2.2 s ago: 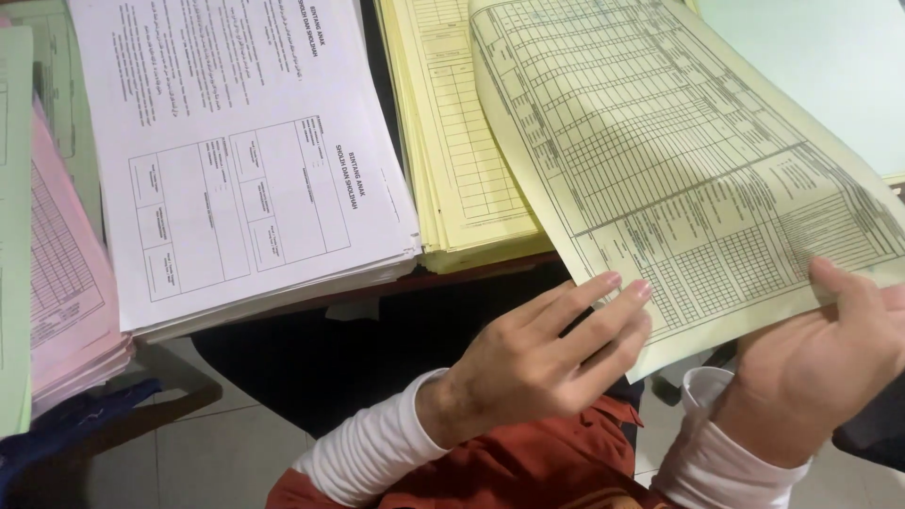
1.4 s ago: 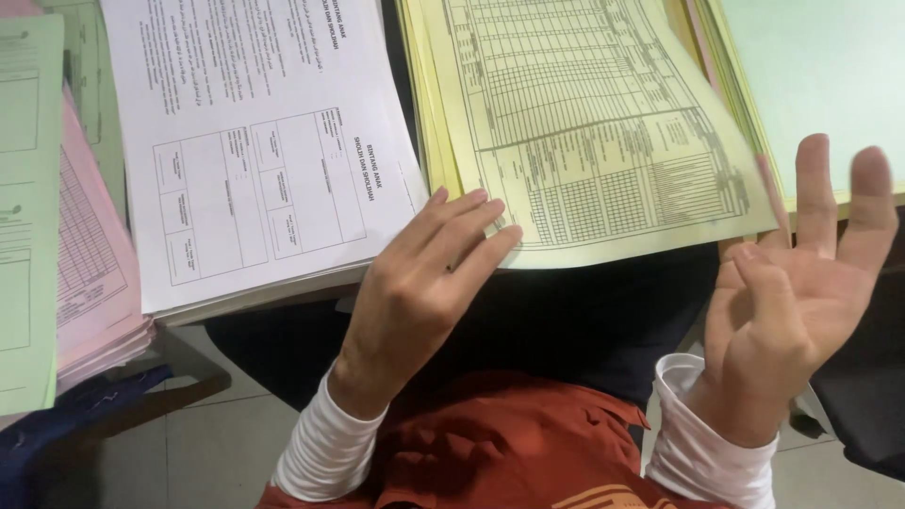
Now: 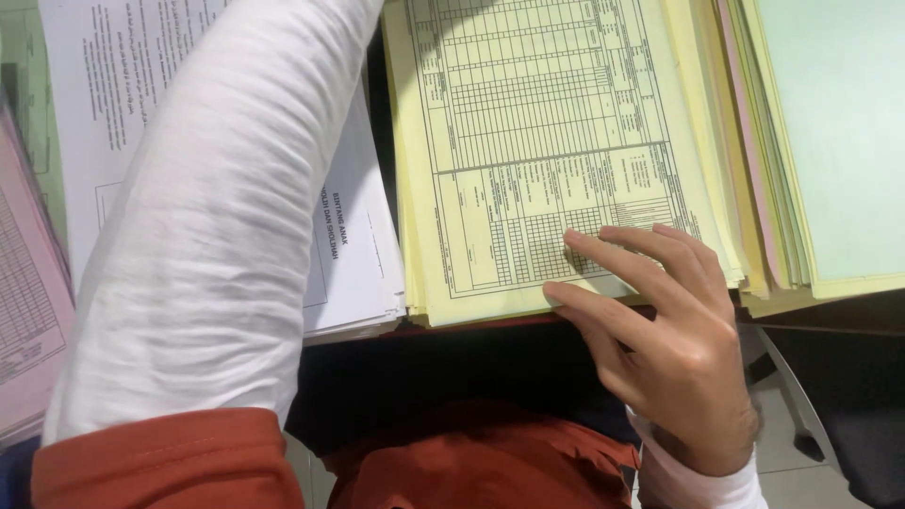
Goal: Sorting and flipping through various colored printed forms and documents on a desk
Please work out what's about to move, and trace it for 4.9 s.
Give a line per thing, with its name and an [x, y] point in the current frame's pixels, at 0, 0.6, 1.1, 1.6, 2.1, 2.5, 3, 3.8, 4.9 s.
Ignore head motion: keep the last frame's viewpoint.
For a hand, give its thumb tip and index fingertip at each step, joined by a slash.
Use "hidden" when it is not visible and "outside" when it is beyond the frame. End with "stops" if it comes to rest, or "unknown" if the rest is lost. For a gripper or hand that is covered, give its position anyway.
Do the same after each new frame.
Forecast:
pale yellow checklist form: [544, 127] [546, 156] [545, 118] [543, 114] [561, 124] [546, 128] [548, 124] [542, 115] [544, 108]
green two-panel checklist form: [841, 120] [841, 120] [841, 120] [841, 120] [841, 120] [841, 120] outside outside outside
right hand: [565, 292]/[553, 293] [522, 273]/[531, 252] [513, 268]/[525, 252] [483, 294]/[533, 253] [508, 315]/[546, 260] [870, 228]/[896, 212] [881, 206]/outside outside outside

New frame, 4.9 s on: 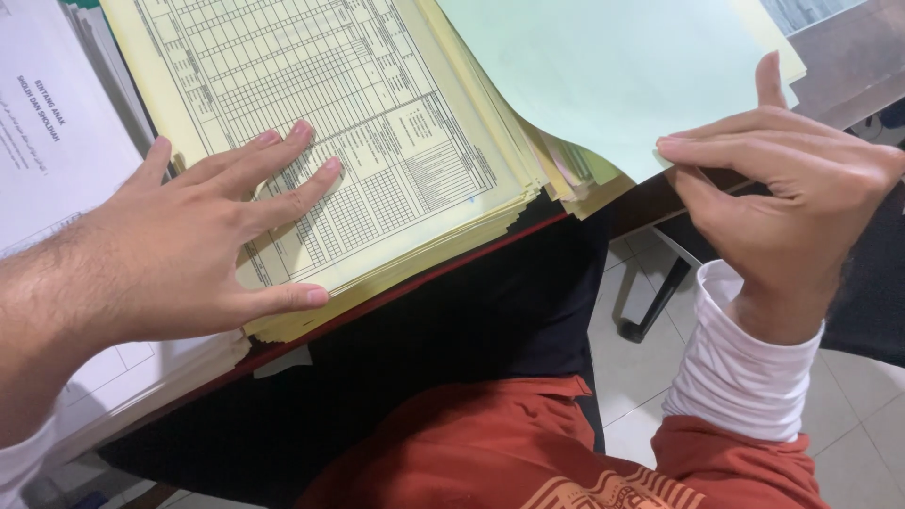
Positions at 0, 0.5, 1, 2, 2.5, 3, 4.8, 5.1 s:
green two-panel checklist form: [622, 49] [593, 47] [686, 9] [295, 303] outside outside outside outside
white material request form: hidden [575, 171] [434, 101] [434, 101] [434, 101] [434, 101] [434, 101] [522, 102]
left hand: [330, 295]/[343, 161] [322, 289]/[339, 166] [358, 221]/[339, 149] outside unknown
right hand: [681, 129]/[665, 145] [628, 140]/[648, 140] [736, 74]/outside [402, 453]/[413, 330] outside outside unknown

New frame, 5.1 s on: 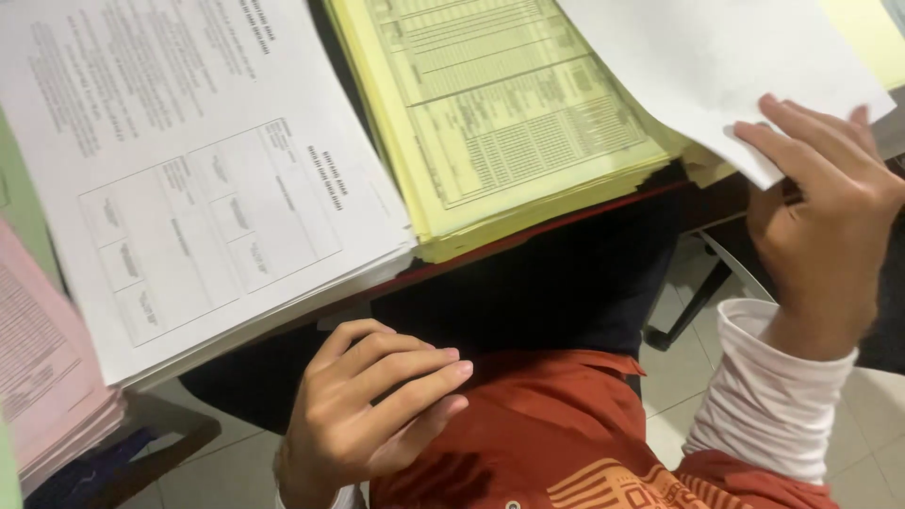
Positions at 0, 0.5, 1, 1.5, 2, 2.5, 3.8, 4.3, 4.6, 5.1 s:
white material request form: [721, 57] [687, 39] [368, 119] [176, 155] [183, 145] [240, 110] stops
yellow grid form: [870, 35] [870, 35] [870, 35] [870, 35] [870, 35] [870, 35] [635, 40] [533, 54] [541, 44] [529, 43]
left hand: [462, 393]/[462, 373] [531, 267]/[523, 223] [321, 267]/[314, 256] [136, 382]/[90, 308] [181, 343]/[120, 293] [348, 329]/[305, 275] [591, 180]/[649, 181] [489, 189]/[525, 183] [481, 227]/[505, 164] [497, 200]/[489, 189]
right hand: [752, 141]/[740, 118] [856, 46]/outside [524, 243]/[587, 135] [350, 300]/[328, 246] [371, 276]/[347, 215] [753, 97]/[769, 57] [765, 97]/[763, 65] [602, 209]/[619, 167] [562, 168]/[530, 170] [687, 116]/[691, 86]

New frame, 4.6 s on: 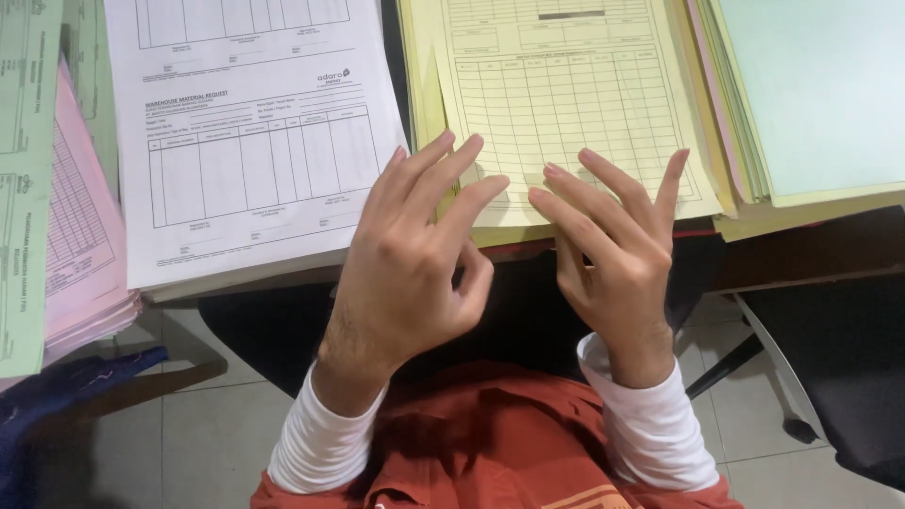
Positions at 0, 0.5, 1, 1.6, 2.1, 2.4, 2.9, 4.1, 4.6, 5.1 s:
green two-panel checklist form: [820, 85] [820, 85] [820, 85] outside [858, 80] [864, 78] outside outside outside outside
blank white sheet: hidden hidden hidden hidden hidden [733, 163] [529, 80] stops
left hand: [468, 239]/[502, 184] [493, 217]/[486, 205] [498, 214]/[501, 193] [502, 218]/[502, 202] [509, 229]/[505, 215] [507, 233]/[506, 219] [548, 250]/[551, 229] [23, 394]/[5, 406] outside outside
right hand: [566, 200]/[530, 196] [701, 175]/[713, 147] [799, 155]/[836, 118] outside [836, 176]/[845, 173] [852, 170]/[856, 155] outside [427, 345]/[469, 283] [81, 307]/outside outside

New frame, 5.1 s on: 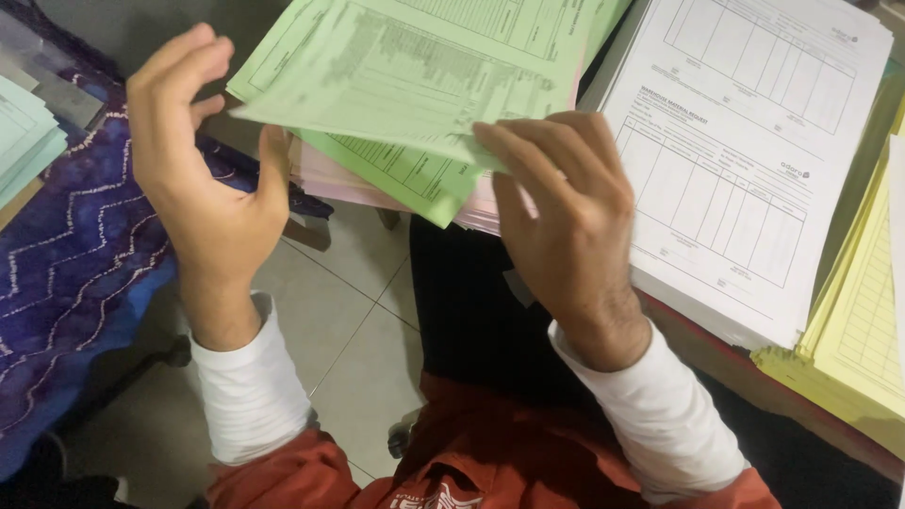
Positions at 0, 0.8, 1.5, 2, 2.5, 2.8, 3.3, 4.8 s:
green two-panel checklist form: [417, 177] [396, 175] [357, 215] [362, 192] [538, 326] [573, 337] [603, 354] [526, 332]
green two-panel checklist form: [431, 64] [585, 103] [480, 152] [510, 171] [569, 205] [550, 187] [563, 201] [550, 212]
left hand: [271, 122]/[230, 57] [499, 282]/[499, 267] [401, 304]/[381, 282] [540, 394]/[540, 393] [547, 322]/[556, 328] [494, 284]/[506, 278] [486, 286]/[501, 299] [367, 277]/[357, 239]
right hand: [495, 143]/[492, 131] [735, 198]/[742, 189] [580, 325]/[570, 276] [603, 331]/[605, 313] [662, 353]/[711, 320] [694, 300]/[694, 333] [694, 343]/[708, 349] [629, 386]/[737, 322]

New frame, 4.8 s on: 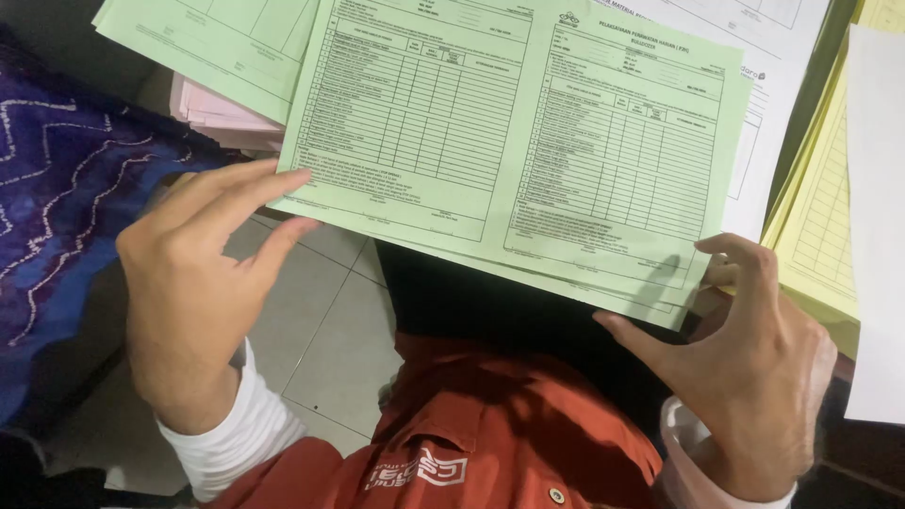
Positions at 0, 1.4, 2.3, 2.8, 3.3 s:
green two-panel checklist form: [495, 266] [497, 149] [505, 130] [511, 124] [517, 126]
green two-panel checklist form: [516, 134] [498, 142] [506, 122] [511, 121] [518, 121]
left hand: [319, 220]/[301, 174] [292, 178]/[260, 136] [333, 226]/[277, 126] [321, 211]/[278, 130] [300, 184]/[277, 134]
right hand: [605, 319]/[713, 244] [673, 272]/[717, 268] [630, 304]/[718, 229] [640, 310]/[720, 239] [684, 291]/[729, 239]

